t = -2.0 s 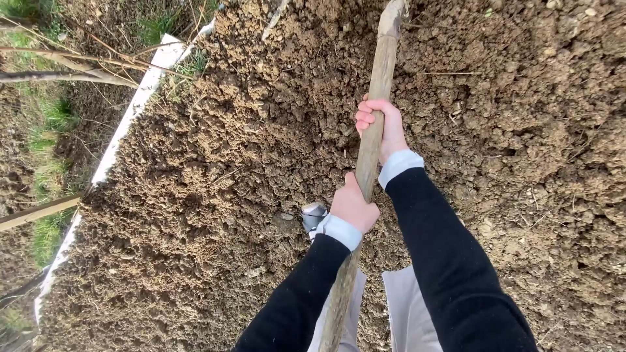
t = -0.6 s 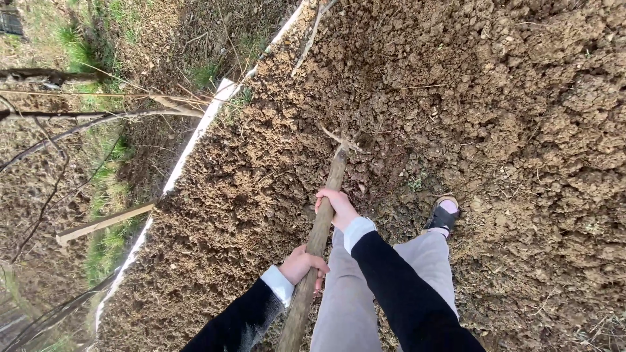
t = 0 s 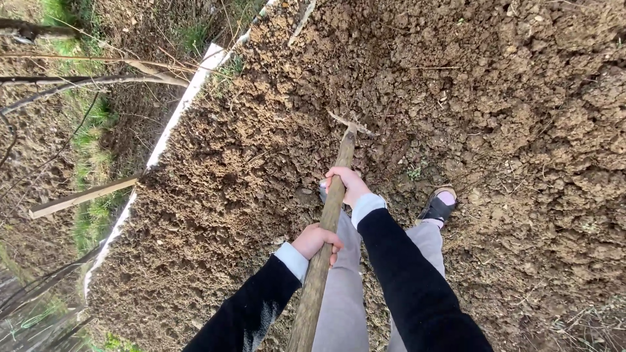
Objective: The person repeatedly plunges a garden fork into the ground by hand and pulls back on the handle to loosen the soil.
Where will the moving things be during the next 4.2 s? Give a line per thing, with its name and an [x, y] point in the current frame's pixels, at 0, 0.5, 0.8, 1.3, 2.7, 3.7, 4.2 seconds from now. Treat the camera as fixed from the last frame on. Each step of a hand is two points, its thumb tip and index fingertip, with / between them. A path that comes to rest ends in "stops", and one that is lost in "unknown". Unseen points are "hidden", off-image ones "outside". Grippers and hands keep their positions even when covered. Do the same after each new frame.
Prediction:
wooden-handled garden fork: [334, 200] [343, 176] [338, 172] [340, 183] [326, 190] [402, 235] [402, 204]
left hand: [343, 245]/[335, 245] [354, 213]/[345, 215] [343, 210]/[335, 210] [338, 232]/[334, 226] [304, 275]/[300, 254] [408, 281]/[398, 285] [413, 236]/[404, 239]
right hand: [327, 175]/[330, 181] [337, 151]/[339, 158] [332, 149]/[336, 153] [332, 167]/[337, 170] [314, 187]/[318, 185] [397, 201]/[397, 207] [395, 173]/[400, 176]

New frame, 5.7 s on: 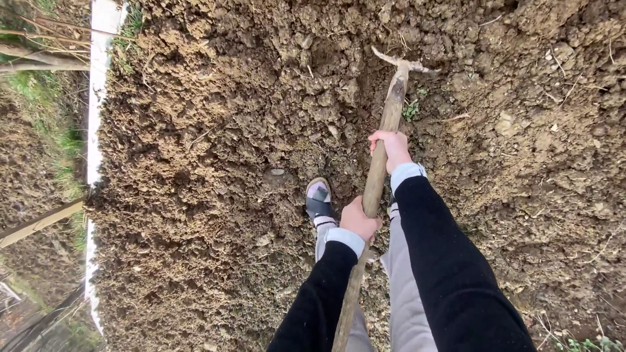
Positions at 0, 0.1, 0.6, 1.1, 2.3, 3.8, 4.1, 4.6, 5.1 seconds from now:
wooden-handled garden fork: [379, 168] [378, 170] [387, 187] [420, 177] [500, 247] [444, 166] [445, 163] [441, 176] [504, 203]
left hand: [374, 223]/[369, 209] [377, 227]/[371, 212] [389, 264]/[383, 247] [408, 269]/[417, 249] outside [421, 221]/[413, 208] [416, 215]/[403, 199] [408, 234]/[398, 213] [474, 280]/[456, 259]
right hand: [371, 137]/[376, 143] [370, 140]/[375, 144] [379, 156]/[385, 162] [413, 146]/[450, 131] [496, 178]/[479, 194] [448, 135]/[452, 138] [450, 133]/[454, 137] [448, 146]/[450, 151] [512, 169]/[534, 170]

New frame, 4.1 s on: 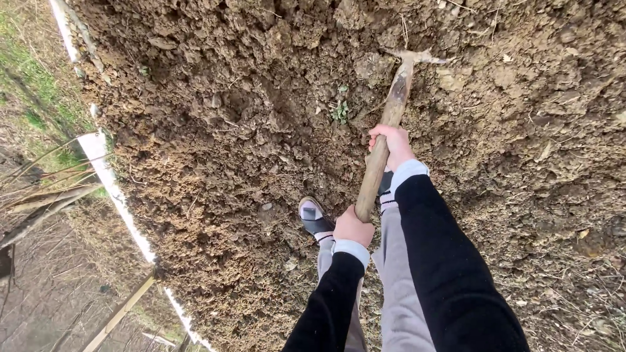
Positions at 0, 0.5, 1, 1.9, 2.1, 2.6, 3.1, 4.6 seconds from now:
wooden-handled garden fork: [377, 164] [376, 180] [413, 207] [450, 265] [453, 282] [477, 281] [496, 238] [409, 182]
left hand: [365, 228]/[357, 211] [365, 248]/[357, 226] [403, 298]/[390, 275] outside/[410, 329] outside/[421, 337] outside/[469, 351] [548, 348]/[499, 306] [380, 246]/[369, 213]
right hand: [367, 134]/[374, 136] [368, 149]/[373, 153] [408, 168]/[434, 158] [459, 211]/[469, 212] [459, 220]/[464, 223] [491, 193]/[465, 209] [495, 152]/[468, 176] [410, 151]/[415, 156]

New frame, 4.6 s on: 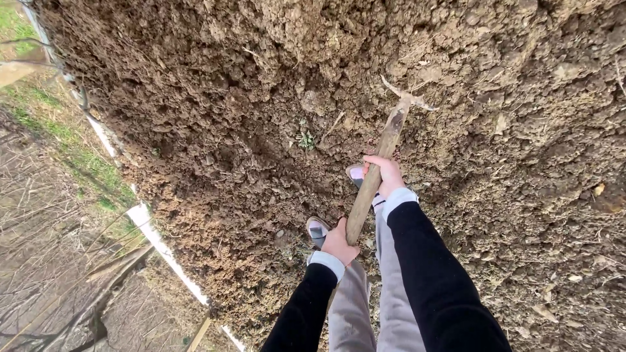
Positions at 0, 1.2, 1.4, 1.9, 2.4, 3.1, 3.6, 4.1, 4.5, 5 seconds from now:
wooden-handled garden fork: [370, 186] [373, 201] [382, 211] [424, 285] [426, 333] [473, 310] [525, 283] [560, 254] [588, 234] [552, 229]
left hand: [356, 247]/[346, 220] [357, 278]/[350, 267] [383, 302]/[372, 292] outside outside outside outside outside outside [609, 287]/[578, 269]
right hand: [362, 159]/[369, 162] [364, 172]/[380, 171] [374, 169]/[408, 160] [414, 228]/[430, 218] [431, 259]/[434, 262] [466, 248]/[463, 251] [501, 214]/[496, 219] [515, 201]/[513, 200] [540, 187]/[541, 191] [521, 191]/[525, 195]

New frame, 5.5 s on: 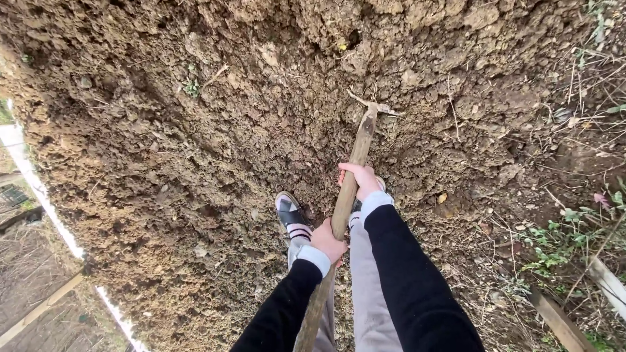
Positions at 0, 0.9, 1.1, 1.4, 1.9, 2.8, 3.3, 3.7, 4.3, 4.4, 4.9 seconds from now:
wooden-handled garden fork: [346, 196] [343, 197] [346, 200] [366, 193] [384, 225] [417, 252] [435, 214] [450, 182] [405, 182] [400, 182] [393, 192]
left hand: [344, 246]/[335, 227] [331, 253]/[325, 239] [333, 255]/[326, 236] [355, 265]/[348, 253] [366, 306]/[359, 294] [418, 326]/[400, 298] [450, 289]/[433, 263] [473, 247]/[450, 225] [395, 242]/[388, 220] [381, 237]/[376, 214] [370, 233]/[365, 216]
right hand: [336, 166]/[345, 169] [339, 174]/[343, 179] [341, 173]/[347, 175] [365, 161]/[386, 154] [384, 185]/[408, 179] [430, 191]/[420, 205] [441, 162]/[433, 178] [449, 134]/[443, 148] [409, 145]/[414, 152] [408, 148]/[412, 152] [398, 166]/[408, 164]

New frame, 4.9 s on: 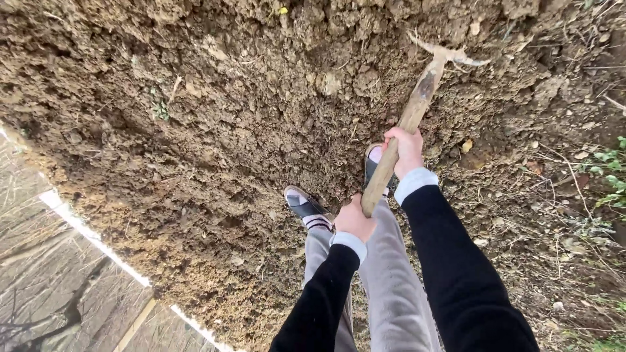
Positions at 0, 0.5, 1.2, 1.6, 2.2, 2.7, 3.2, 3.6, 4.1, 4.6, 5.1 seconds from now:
wooden-handled garden fork: [385, 166] [393, 169] [381, 261] [357, 290] [360, 294] [368, 242] [370, 214] [378, 184] [372, 199] [364, 199] [363, 200]
left hand: [368, 220]/[362, 201] [376, 256]/[373, 241] outside/[349, 334] outside outside [396, 330]/[377, 314] [405, 287]/[381, 275] [402, 242]/[385, 229] [388, 261]/[367, 227] [378, 275]/[359, 236] [357, 262]/[346, 239]
right hand: [385, 135]/[397, 129] [385, 140]/[428, 119] [390, 208]/[396, 202] [378, 219]/[368, 235] [374, 217]/[355, 235] [379, 164]/[359, 188] [377, 139]/[371, 165] [382, 119]/[380, 139] [367, 142]/[371, 157] [355, 159]/[362, 161] [355, 165]/[360, 168]

